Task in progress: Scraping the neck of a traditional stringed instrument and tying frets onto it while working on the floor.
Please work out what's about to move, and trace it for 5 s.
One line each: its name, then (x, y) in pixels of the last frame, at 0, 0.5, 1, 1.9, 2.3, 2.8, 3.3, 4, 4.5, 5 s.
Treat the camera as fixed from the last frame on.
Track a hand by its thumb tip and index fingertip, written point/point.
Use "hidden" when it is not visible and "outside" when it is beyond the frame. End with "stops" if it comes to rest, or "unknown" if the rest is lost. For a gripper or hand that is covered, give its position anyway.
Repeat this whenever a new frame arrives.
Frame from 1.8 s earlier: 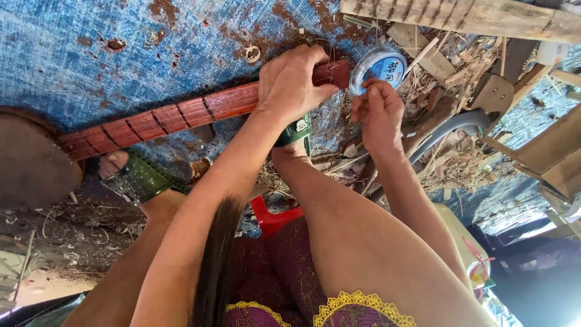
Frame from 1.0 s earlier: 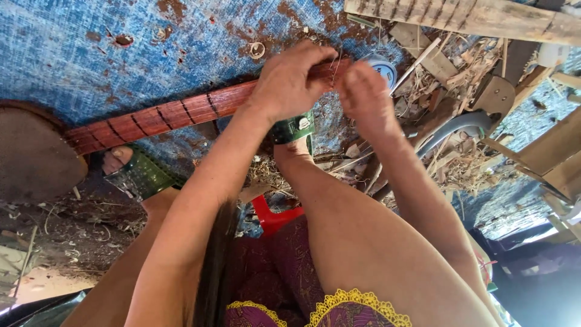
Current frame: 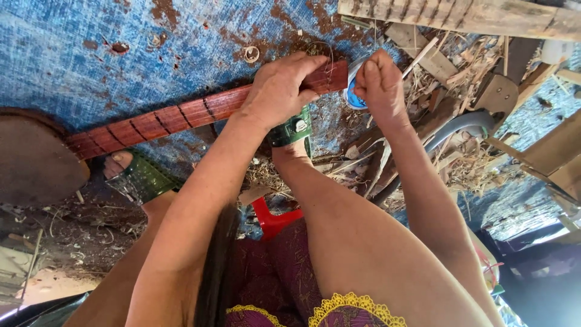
long-necked wooden lute with red neck: (162, 123) (162, 123) (162, 123) (154, 124) (154, 123) (148, 116) (160, 118) (156, 108) (156, 114) (155, 116)
thin clear fishing line: (373, 53) (350, 68) (353, 81) (352, 82) (347, 89) (312, 98) (308, 97) (302, 87) (295, 95) (310, 94)
left hand: (313, 98)/(324, 57) (312, 91)/(313, 60) (306, 94)/(314, 60) (305, 94)/(313, 68) (312, 91)/(312, 72) (308, 76)/(301, 83) (311, 99)/(307, 97) (302, 101)/(302, 93) (289, 102)/(296, 95) (287, 103)/(297, 101)
right hand: (366, 63)/(370, 75) (338, 86)/(356, 69) (361, 85)/(364, 90) (354, 87)/(350, 93) (351, 93)/(350, 101) (307, 112)/(305, 109) (297, 114)/(299, 106) (333, 47)/(324, 29) (334, 46)/(322, 36) (320, 94)/(323, 85)

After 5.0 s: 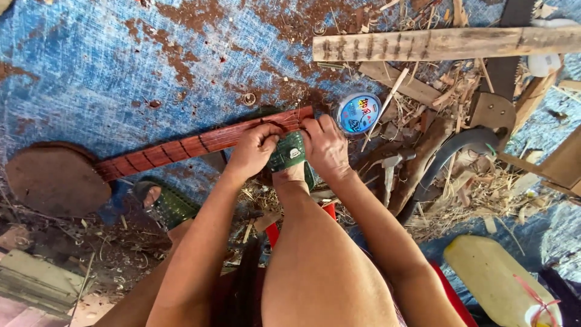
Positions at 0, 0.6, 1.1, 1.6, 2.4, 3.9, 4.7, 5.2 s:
long-necked wooden lute with red neck: (166, 153) (158, 149) (145, 148) (144, 149) (145, 150) (150, 149) stops
thin clear fishing line: (292, 131) (278, 119) (278, 107) (272, 107) (274, 105) (318, 95) (290, 126) (283, 117)
left hand: (274, 138)/(282, 137) (271, 128)/(279, 128) (271, 118)/(256, 91) (281, 114)/(261, 92) (279, 117)/(262, 93) (288, 118)/(266, 94) (293, 133)/(289, 128) (274, 125)/(271, 127)
right hand: (301, 130)/(303, 123) (283, 120)/(290, 114) (285, 105)/(286, 110) (279, 108)/(267, 105) (279, 107)/(271, 103) (323, 97)/(322, 94) (282, 152)/(285, 150) (307, 123)/(307, 96)

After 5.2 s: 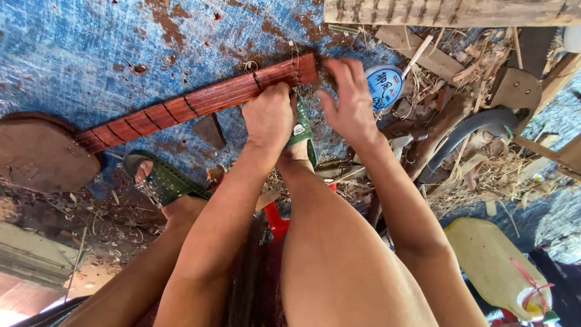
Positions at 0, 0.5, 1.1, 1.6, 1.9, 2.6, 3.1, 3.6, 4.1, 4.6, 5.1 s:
long-necked wooden lute with red neck: (154, 118) (155, 117) (154, 117) (153, 118) (151, 118) (151, 118) (151, 118) (151, 119) (156, 117) (142, 103) (151, 112)
thin clear fishing line: (296, 85) (288, 90) (287, 92) (287, 92) (286, 92) (286, 92) (285, 92) (285, 92) (282, 91) (287, 81) (292, 70)
left hand: (286, 95)/(283, 97) (274, 100)/(269, 101) (272, 100)/(268, 101) (271, 101)/(267, 102) (272, 100)/(267, 101) (270, 100)/(267, 101) (270, 101)/(267, 101) (272, 100)/(267, 101) (262, 96)/(261, 95) (255, 57)/(256, 54) (260, 70)/(267, 50)
right hand: (323, 92)/(327, 61) (304, 89)/(306, 55) (302, 91)/(314, 48) (302, 91)/(315, 47) (300, 90)/(315, 47) (301, 91)/(316, 47) (300, 91)/(314, 48) (301, 91)/(313, 48) (303, 85)/(315, 48) (286, 78)/(274, 45) (282, 86)/(278, 81)

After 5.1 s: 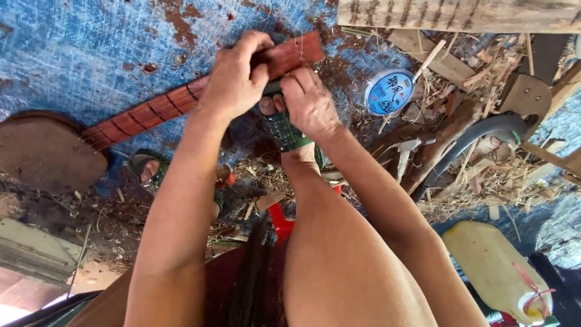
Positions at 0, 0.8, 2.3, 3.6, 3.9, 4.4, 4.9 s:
long-necked wooden lute with red neck: (154, 111) (154, 116) (160, 112) (169, 122) (164, 120) (159, 124) (158, 125)
thin clear fishing line: (295, 71) (301, 67) (332, 61) (316, 99) (312, 93) (312, 102) (287, 97)
left hand: (263, 71)/(271, 51) (276, 89)/(276, 46) (310, 81)/(284, 61) (321, 94)/(295, 86) (310, 81)/(296, 60) (311, 101)/(305, 73) (278, 100)/(292, 72)
right hand: (285, 87)/(281, 82) (304, 79)/(297, 83) (343, 59)/(337, 61) (302, 124)/(301, 117) (298, 126)/(297, 114) (301, 125)/(300, 112) (290, 113)/(290, 122)

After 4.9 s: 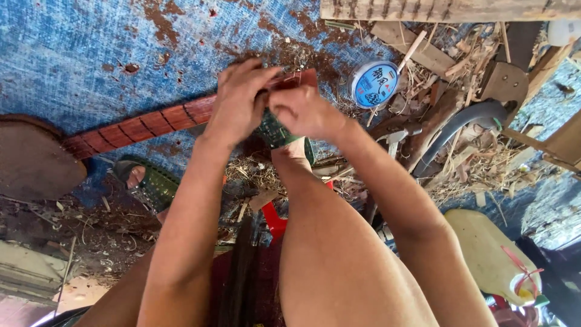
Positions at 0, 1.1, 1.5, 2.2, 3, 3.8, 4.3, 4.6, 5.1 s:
long-necked wooden lute with red neck: (147, 125) (145, 123) (147, 123) (148, 123) (148, 123) (145, 123) (146, 125) (146, 125) (134, 131)
thin clear fishing line: (277, 93) (265, 86) (319, 88) (266, 91) (287, 98) (329, 96) (299, 116) (288, 122) (280, 106)
left hand: (268, 96)/(281, 66) (291, 102)/(251, 55) (293, 95)/(249, 44) (276, 92)/(251, 43) (286, 96)/(250, 43) (292, 94)/(250, 42) (267, 116)/(272, 110) (281, 112)/(280, 107) (277, 115)/(276, 108)
right hand: (280, 108)/(282, 117) (275, 94)/(286, 107) (327, 87)/(322, 97) (277, 97)/(281, 106) (296, 106)/(292, 112) (340, 103)/(331, 103) (304, 132)/(308, 132) (293, 144)/(298, 140) (298, 135)/(295, 125)

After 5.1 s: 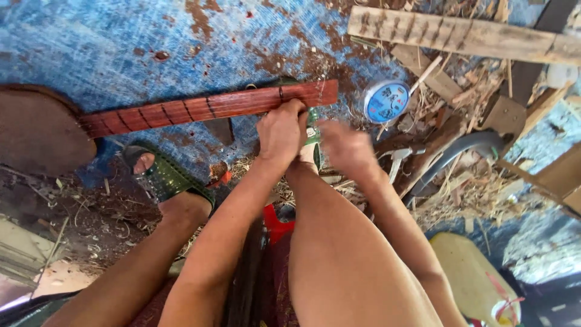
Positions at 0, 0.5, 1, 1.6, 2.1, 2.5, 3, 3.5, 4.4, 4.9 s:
long-necked wooden lute with red neck: (166, 114) (140, 118) (150, 129) (126, 136) (124, 142) (135, 139) stops
thin clear fishing line: (309, 109) (298, 115) (288, 121) (285, 127) (289, 133) (294, 132) stops
left hand: (305, 117)/(304, 111) (274, 115)/(277, 117) (282, 128)/(281, 122) (305, 128)/(309, 123) (306, 131)/(309, 128) (301, 137)/(306, 142) (299, 137)/(300, 137) stops
right hand: (324, 138)/(322, 129) (308, 108)/(319, 79) (298, 128)/(301, 120) (273, 135)/(281, 135) (270, 139)/(275, 142) (300, 134)/(290, 133) (304, 133)/(296, 129) (304, 134)/(296, 129) (301, 142)/(302, 144) (297, 138)/(295, 130)

